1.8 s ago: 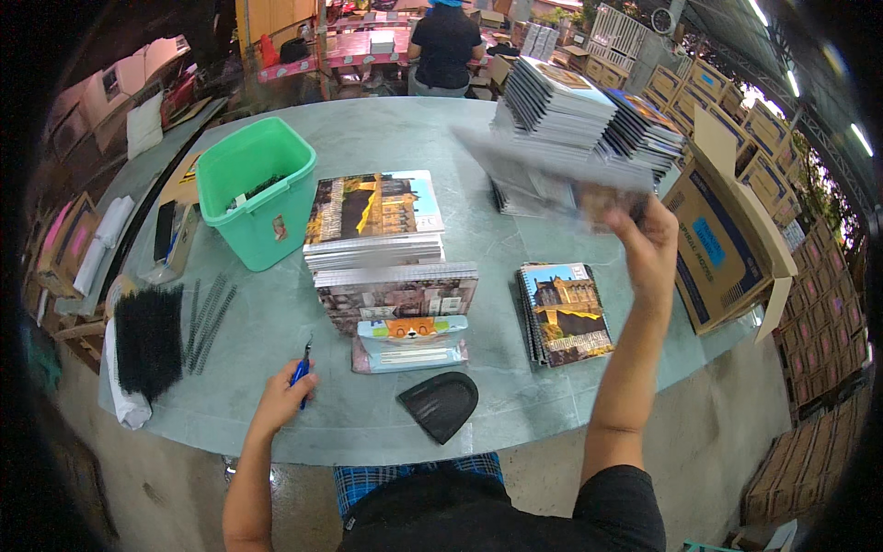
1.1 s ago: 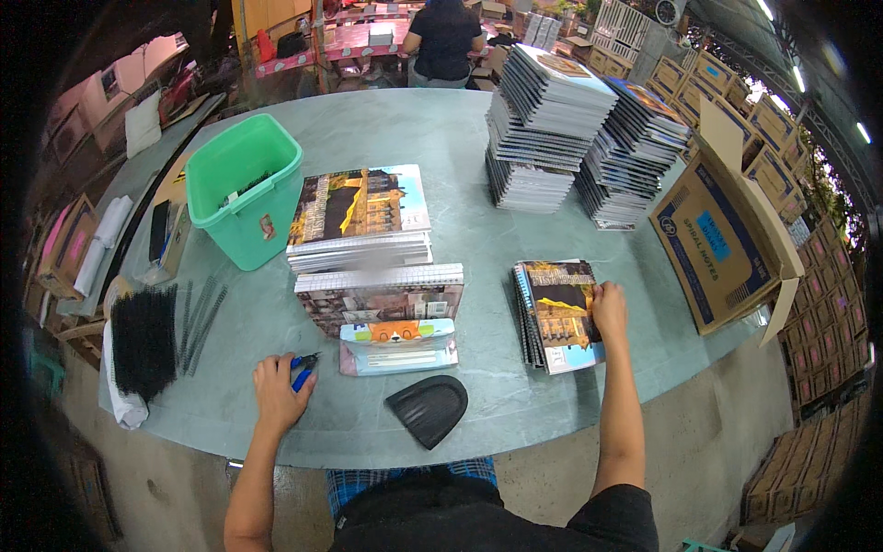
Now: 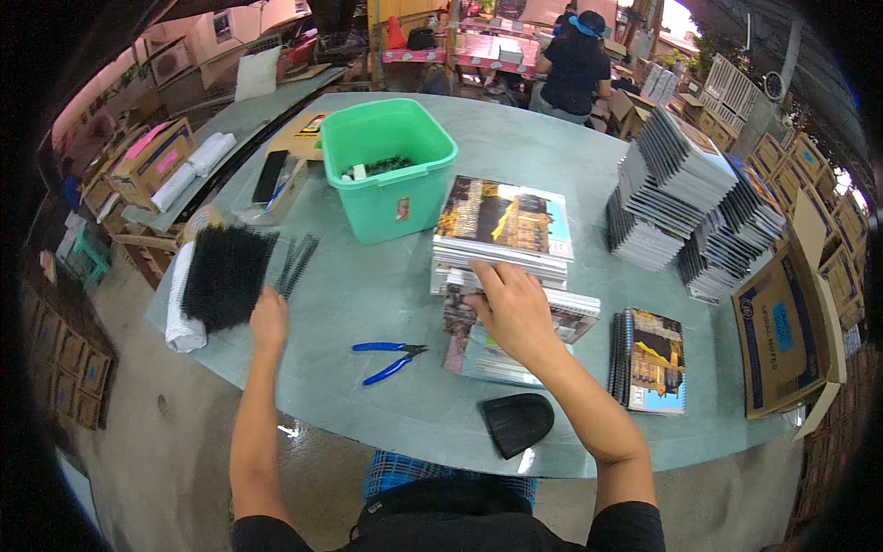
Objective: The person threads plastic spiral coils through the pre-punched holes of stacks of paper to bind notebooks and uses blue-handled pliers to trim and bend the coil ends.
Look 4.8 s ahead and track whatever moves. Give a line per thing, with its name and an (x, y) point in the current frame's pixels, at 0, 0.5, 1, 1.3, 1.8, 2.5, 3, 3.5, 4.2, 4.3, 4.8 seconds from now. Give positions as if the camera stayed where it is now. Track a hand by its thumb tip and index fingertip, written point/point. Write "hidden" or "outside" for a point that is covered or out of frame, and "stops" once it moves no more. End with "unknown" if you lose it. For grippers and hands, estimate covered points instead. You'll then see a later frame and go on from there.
black rubber pad: (517, 422) (517, 422) (517, 422) (517, 422) (517, 422) (517, 422) (460, 333) (437, 328) (471, 369) (474, 319) (511, 344)
castle-cover notebook: (521, 317) (516, 329) (515, 313) (520, 314) (521, 319) (522, 318) (509, 322) (508, 330) (498, 320) stops
black spiral coil: hidden (287, 270) (279, 212) (313, 252) (396, 338) (415, 294) (394, 295) (421, 297) (460, 299) (430, 294) (462, 298)
left hand: (285, 303)/(274, 296) (283, 299)/(274, 297) (269, 246)/(264, 239) (404, 293)/(403, 275) (439, 308)/(434, 299) (428, 302)/(430, 287) (462, 353)/(463, 321) (412, 320)/(415, 295) (467, 336)/(483, 318) (469, 319)/(478, 296) (504, 335)/(510, 318)
right hand: (480, 297)/(475, 269) (476, 350)/(464, 334) (446, 305)/(470, 300) (448, 305)/(467, 296) (452, 311)/(461, 299) (462, 297)/(462, 285) (541, 317)/(547, 312) (520, 320)/(525, 320) (525, 320)/(530, 314) (542, 324)/(545, 317) (555, 326)/(550, 320)

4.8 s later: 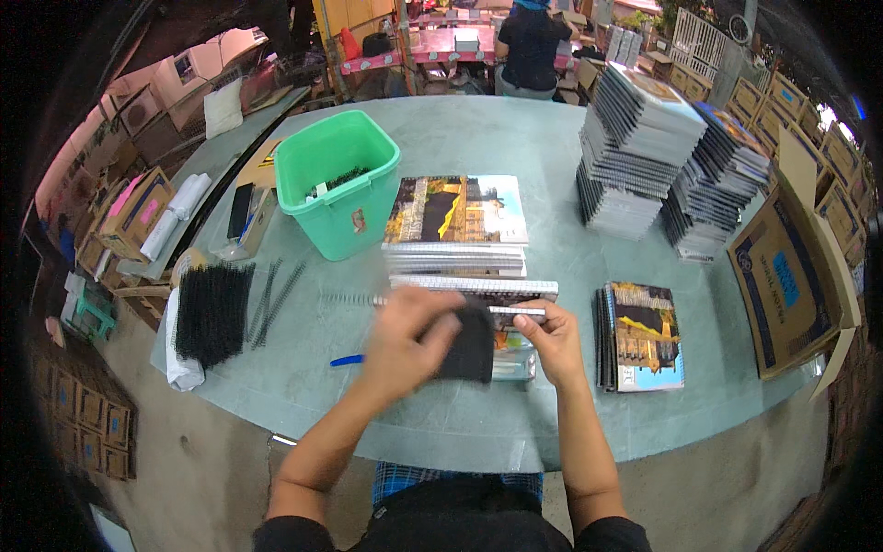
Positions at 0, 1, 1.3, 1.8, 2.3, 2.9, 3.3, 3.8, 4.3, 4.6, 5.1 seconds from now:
blue-handled pliers: (350, 360) (350, 360) (350, 360) (350, 360) (350, 360) (350, 360) (350, 360) (350, 360) (350, 360) (372, 364) (377, 341)
black rubber pad: (462, 344) (505, 391) (489, 419) stops
castle-cover notebook: (466, 317) (478, 323) (463, 325) (467, 320) (467, 317) (468, 316) (464, 321) (458, 320) (483, 310) (474, 317) (454, 329)
black spiral coil: (407, 304) (464, 315) (442, 314) (451, 308) (452, 307) (457, 307) (459, 307) (456, 309) (477, 302) (469, 302) (449, 304)
left hand: (458, 335)/(460, 316) (492, 382)/(499, 358) (493, 385)/(493, 363) (491, 323)/(482, 306) (491, 319)/(490, 300) (491, 322)/(478, 306) (535, 330)/(537, 310) (538, 334)/(539, 322) (494, 346)/(484, 317) (354, 386)/(358, 354) (391, 358)/(397, 339)
right hand: (517, 316)/(513, 310) (555, 308)/(516, 319) (502, 325)/(503, 314) (507, 324)/(506, 310) (528, 307)/(516, 306) (528, 317)/(522, 304) (531, 326)/(529, 313) (534, 330)/(536, 320) (542, 323)/(542, 314) (556, 318)/(552, 311) (406, 304)/(397, 285)

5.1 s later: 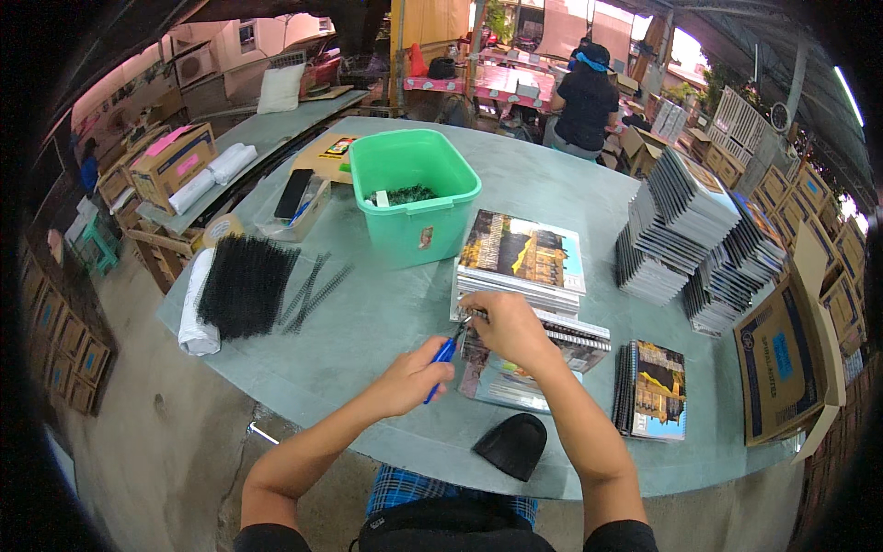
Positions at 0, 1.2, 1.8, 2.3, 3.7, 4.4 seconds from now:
blue-handled pliers: (444, 353) (436, 362) (397, 351) (402, 346) (400, 357) (400, 357)
castle-cover notebook: (527, 353) (526, 341) (526, 341) (530, 365) (657, 391) (657, 391)
black spiral coil: (524, 331) (530, 315) (530, 315) (531, 369) (632, 389) (632, 389)
left hand: (449, 371)/(453, 355) (441, 377)/(438, 368) (401, 366)/(386, 340) (403, 361)/(389, 333) (361, 340)/(329, 296) (296, 315)/(291, 312)
right hand: (471, 325)/(465, 305) (457, 209)/(465, 193) unknown

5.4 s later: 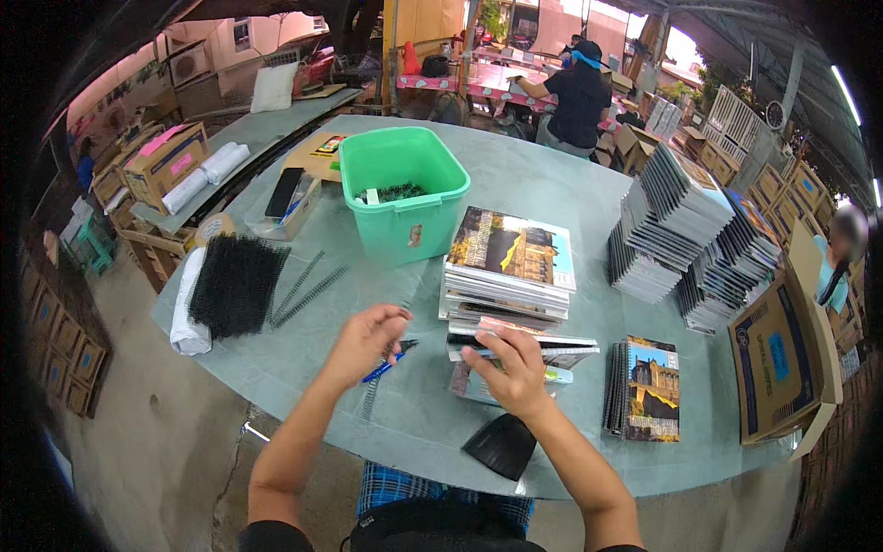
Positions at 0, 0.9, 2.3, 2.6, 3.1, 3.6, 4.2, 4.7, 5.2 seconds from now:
black rubber pad: (502, 446) (502, 446) (505, 445) (473, 393) (432, 295) (425, 334) (443, 398) (475, 364) (502, 352)
castle-cover notebook: (524, 348) (521, 339) (518, 344) (512, 346) (491, 329) (513, 340) (486, 337) (502, 333) (503, 339)
black spiral coil: (384, 362) (389, 352) (384, 324) (409, 308) (422, 287) (424, 311) (463, 315) (481, 312) (467, 317)
left hand: (405, 325)/(409, 319) (435, 333)/(431, 325) (506, 426)/(496, 409) (469, 375)/(466, 349) (415, 313)/(412, 283) (425, 332)/(425, 309) (449, 358)/(457, 340) (471, 347)/(477, 329) (498, 350)/(507, 330)
right hand: (481, 361)/(472, 350) (445, 334)/(456, 321) (449, 327)/(453, 310) (523, 338)/(530, 331) (511, 336)/(515, 325) (488, 339)/(487, 326) (524, 344)/(524, 336) (538, 354)/(538, 341) (542, 351)/(539, 339)

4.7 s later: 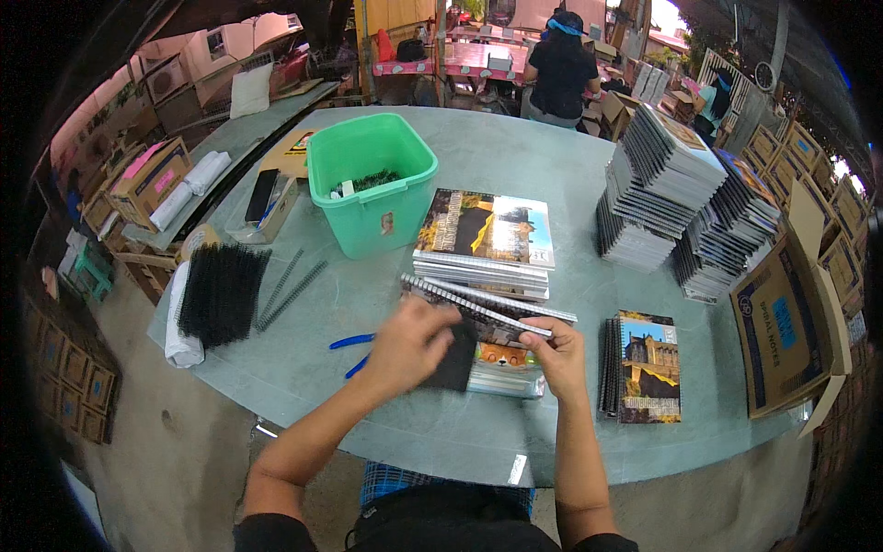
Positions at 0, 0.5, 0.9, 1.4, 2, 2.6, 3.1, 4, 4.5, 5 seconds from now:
blue-handled pliers: (357, 348) (357, 348) (357, 348) (357, 348) (357, 348) (357, 348) (357, 348) (380, 325) (375, 353) (347, 354)
black rubber pad: (447, 355) (475, 340) (505, 342) (488, 435) stops
castle-cover notebook: (481, 319) (483, 325) (481, 322) (487, 328) (484, 333) (466, 329) (480, 329) (473, 328) (486, 330) (466, 328)
black spiral coil: (455, 298) (437, 306) (460, 309) (473, 317) (468, 321) (461, 319) (476, 319) (470, 305) (483, 311) (468, 300)
left hand: (445, 336)/(450, 318) (473, 338)/(481, 317) (490, 325)/(489, 304) (494, 351)/(496, 326) (499, 340)/(493, 327) (545, 352)/(547, 335) (480, 378)/(481, 353) (392, 341)/(399, 339) (395, 333)/(415, 346) (371, 362)/(376, 356)
right hand: (521, 339)/(520, 325) (524, 335)/(521, 322) (553, 321)/(516, 326) (526, 340)/(521, 323) (529, 343)/(530, 329) (533, 347)/(531, 337) (536, 358)/(538, 330) (418, 304)/(396, 289) (416, 309)/(418, 293) (388, 219)/(392, 193)

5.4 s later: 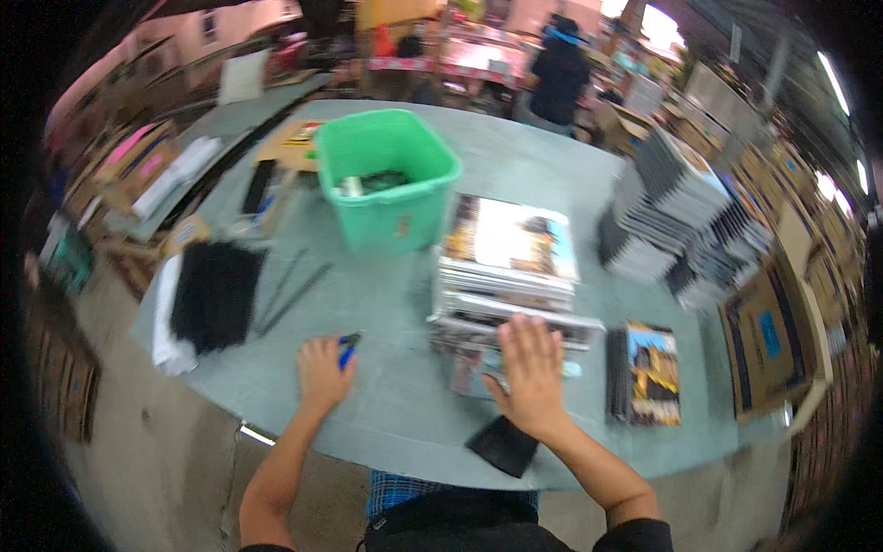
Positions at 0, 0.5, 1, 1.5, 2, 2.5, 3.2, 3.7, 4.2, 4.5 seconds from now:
blue-handled pliers: (346, 349) (379, 355) (401, 359) (399, 361) (338, 382) stops
castle-cover notebook: (504, 338) (674, 352) (645, 375) (653, 372) stops
castle-cover notebook: hidden (527, 331) (527, 331) (527, 331) (528, 334) (513, 335) (506, 337) (505, 339) (504, 335) (504, 331)
black spiral coil: (504, 333) (710, 376) (676, 379) (680, 377) hidden hidden hidden hidden hidden hidden
black spiral coil: hidden (286, 284) (286, 284) (286, 284) (286, 284) (286, 276) (369, 335) (399, 331) (390, 315) (386, 305)
left hand: (351, 359)/(334, 336) (342, 355)/(328, 330) (339, 355)/(325, 331) (328, 347)/(313, 325) (284, 322)/(274, 317) (287, 303)/(280, 298) (410, 344)/(408, 319) (425, 326)/(417, 316) (407, 327)/(400, 313) (459, 385)/(452, 374)
right hand: (499, 364)/(506, 325) (715, 370)/(717, 351) (663, 399)/(683, 380) (655, 416)/(683, 378) (480, 312)/(486, 295) (439, 327)/(465, 315) (450, 329)/(448, 315) (447, 328)/(444, 318) (434, 322)/(438, 306) (442, 327)/(438, 306)

